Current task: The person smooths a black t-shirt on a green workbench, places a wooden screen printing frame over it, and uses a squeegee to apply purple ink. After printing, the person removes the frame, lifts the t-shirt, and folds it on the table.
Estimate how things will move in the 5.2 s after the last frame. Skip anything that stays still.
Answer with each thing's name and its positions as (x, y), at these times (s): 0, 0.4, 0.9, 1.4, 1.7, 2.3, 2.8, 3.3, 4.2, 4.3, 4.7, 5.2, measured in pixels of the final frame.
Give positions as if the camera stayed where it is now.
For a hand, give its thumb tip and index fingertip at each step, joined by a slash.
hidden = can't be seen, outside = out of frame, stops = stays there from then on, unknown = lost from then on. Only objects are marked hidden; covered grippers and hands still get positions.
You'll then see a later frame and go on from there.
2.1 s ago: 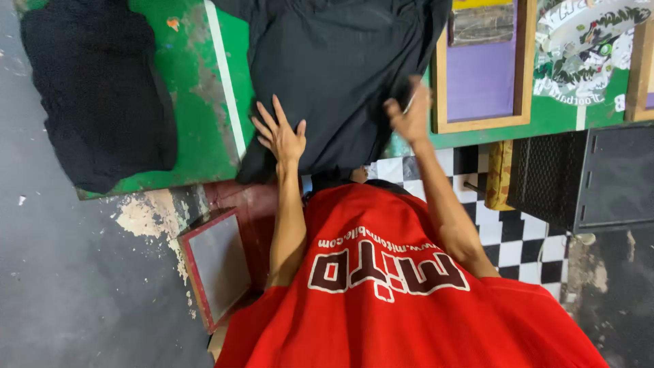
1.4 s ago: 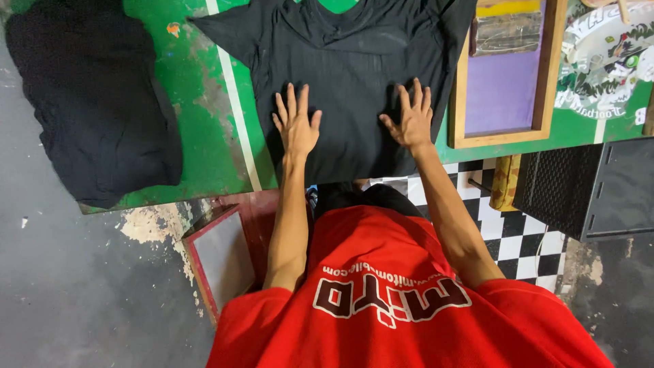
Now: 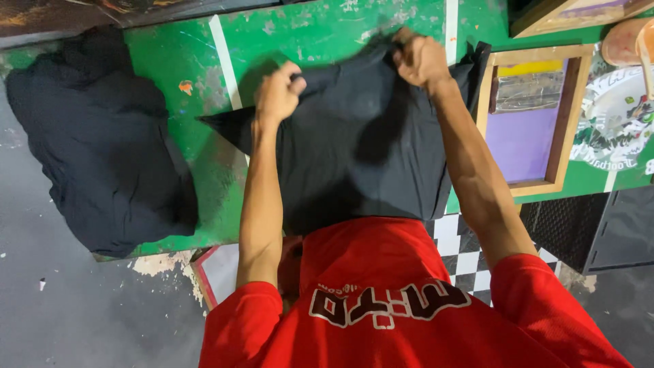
black t-shirt: (360, 143) (356, 137) (359, 135) (353, 145) (359, 150) (372, 154) (359, 153) (366, 158) (353, 147) (353, 141) (345, 116) (332, 117)
left hand: (302, 84)/(301, 74) (288, 73)/(280, 52) (297, 170)/(284, 169) (306, 181)/(282, 177) (305, 182)/(286, 180) (308, 197)/(304, 189) (301, 207)/(292, 204) (311, 225)/(308, 227) (310, 125)/(296, 106) (309, 119)/(294, 98) (305, 87)/(290, 65) (288, 148)/(271, 133)
right hand: (397, 50)/(395, 40) (400, 49)/(405, 24) (286, 84)/(278, 63) (296, 89)/(322, 88) (304, 87)/(318, 92) (286, 92)/(290, 87) (289, 127)/(302, 124) (284, 130)/(293, 130) (332, 111)/(348, 82) (332, 105)/(348, 76) (328, 74)/(343, 43) (391, 143)/(409, 128)

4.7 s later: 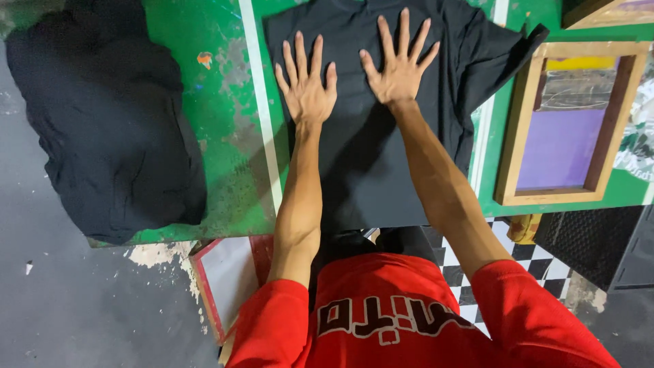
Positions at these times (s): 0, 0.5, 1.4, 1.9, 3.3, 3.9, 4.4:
black t-shirt: (373, 102) (361, 102) (380, 130) (375, 121) (349, 101) (349, 75) (355, 64)
left hand: (332, 64)/(318, 37) (307, 132)/(290, 114) (302, 210)/(301, 206) (296, 195)/(283, 188) (312, 38)/(306, 7) (458, 10)/(458, 15) (463, 27)/(456, 5)
right hand: (360, 52)/(381, 17) (423, 136)/(447, 121) (446, 209)/(450, 204) (433, 210)/(453, 197) (413, 109)/(447, 102) (438, 53)/(446, 57) (479, 53)/(482, 60)

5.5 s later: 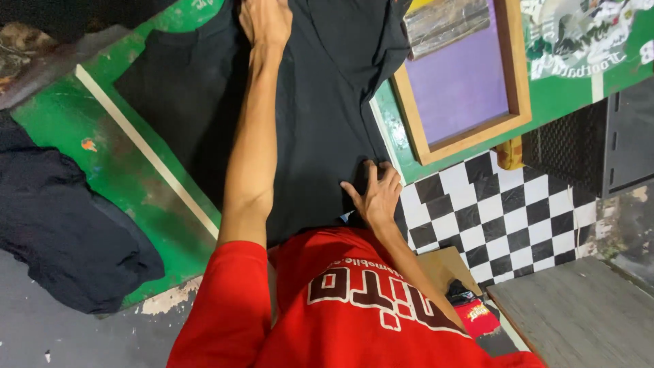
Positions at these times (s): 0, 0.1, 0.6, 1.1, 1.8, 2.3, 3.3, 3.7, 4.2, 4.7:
black t-shirt: (284, 118) (287, 119) (286, 119) (262, 152) (261, 143) (263, 134) (261, 133) (262, 153) stops
left hand: outside outside/(275, 8) outside/(273, 9) (282, 28)/(281, 24) (216, 106)/(195, 87) unknown
right hand: (346, 182)/(369, 163) (349, 179)/(371, 168) (358, 183)/(364, 184) (371, 207)/(376, 204) (296, 135)/(308, 106) (301, 95)/(312, 60) (357, 196)/(373, 178) (310, 170)/(317, 146) (276, 127)/(280, 96) (321, 160)/(330, 131)

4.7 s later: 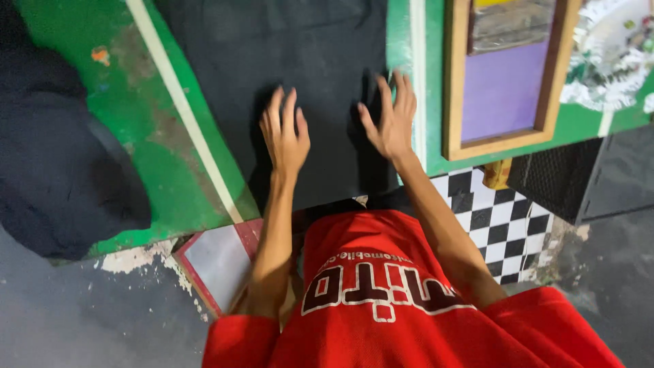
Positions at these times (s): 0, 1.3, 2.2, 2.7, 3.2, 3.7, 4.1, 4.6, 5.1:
black t-shirt: (301, 77) (281, 114) stops
wooden printing frame with purple screen: (507, 63) (466, 91) (356, 153) (293, 126) (287, 116) (282, 111) (279, 109) (279, 105) (278, 111)
squeegee with yellow blade: (511, 22) (511, 22) (359, 131) (282, 103) (277, 93) (278, 76) (270, 74) (271, 69) (292, 188)
left hand: (299, 111)/(295, 92) (425, 107)/(411, 101) (317, 169)/(299, 161) (251, 140)/(239, 138) (248, 125)/(235, 122) (267, 100)/(285, 58) (272, 95)/(279, 54) (270, 80)/(274, 50) (299, 192)/(302, 163)
right hand: (360, 107)/(379, 78) (513, 111)/(534, 81) (413, 170)/(424, 141) (340, 140)/(353, 112) (333, 131)/(346, 104) (333, 126)/(334, 106) stops

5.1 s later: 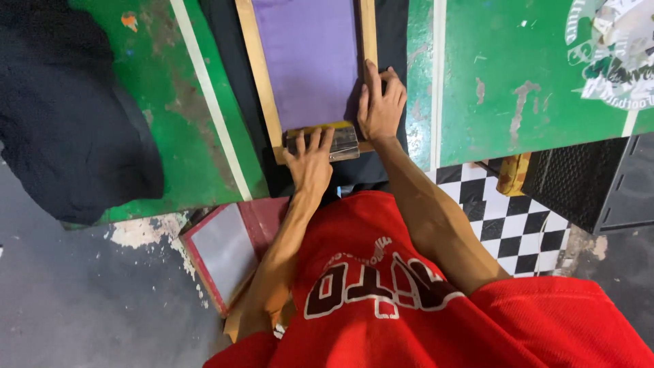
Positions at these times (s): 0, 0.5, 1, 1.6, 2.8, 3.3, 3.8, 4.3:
squeegee with yellow blade: (322, 143) (309, 10) (316, 124) (310, 18) (312, 22) (319, 135) (313, 23) (319, 140)
left hand: (323, 157)/(330, 124) (304, 38)/outside (312, 133)/(321, 103) (303, 39)/(320, 4) (311, 33)/(321, 3) (318, 148)/(326, 120) (308, 38)/(319, 7) (317, 153)/(327, 124)

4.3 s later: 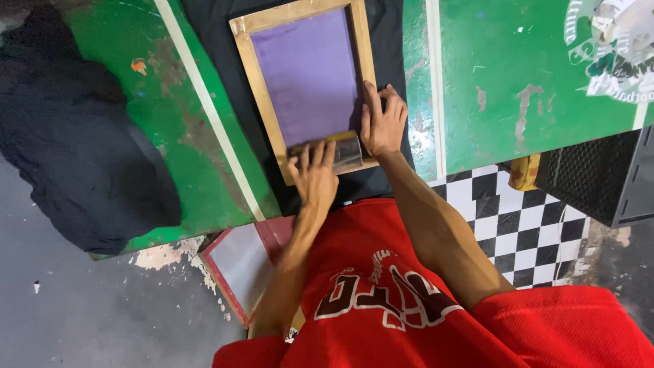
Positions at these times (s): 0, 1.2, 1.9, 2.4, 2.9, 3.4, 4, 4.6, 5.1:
wooden printing frame with purple screen: (308, 88) (310, 91) (309, 87) (311, 88) (312, 84) (317, 86) (323, 117) (334, 142) (335, 142)
squeegee with yellow blade: (325, 154) (312, 118) (306, 50) (307, 54) (307, 54) (307, 54) (312, 80) (321, 98) (323, 98)
left hand: (324, 166)/(332, 138) (312, 141)/(315, 104) (302, 67)/(312, 36) (310, 133)/(314, 88) (325, 171)/(317, 156) (323, 176)/(317, 163) (330, 197)/(323, 181) (333, 214)/(324, 201) (335, 214)/(326, 198)
right hand: (365, 105)/(366, 82) (367, 108)/(369, 86) (368, 106)/(370, 85) (368, 106)/(371, 84) (363, 111)/(371, 81) (361, 168)/(369, 148) (372, 191)/(382, 169) (379, 203)/(388, 180) (380, 202)/(390, 178)

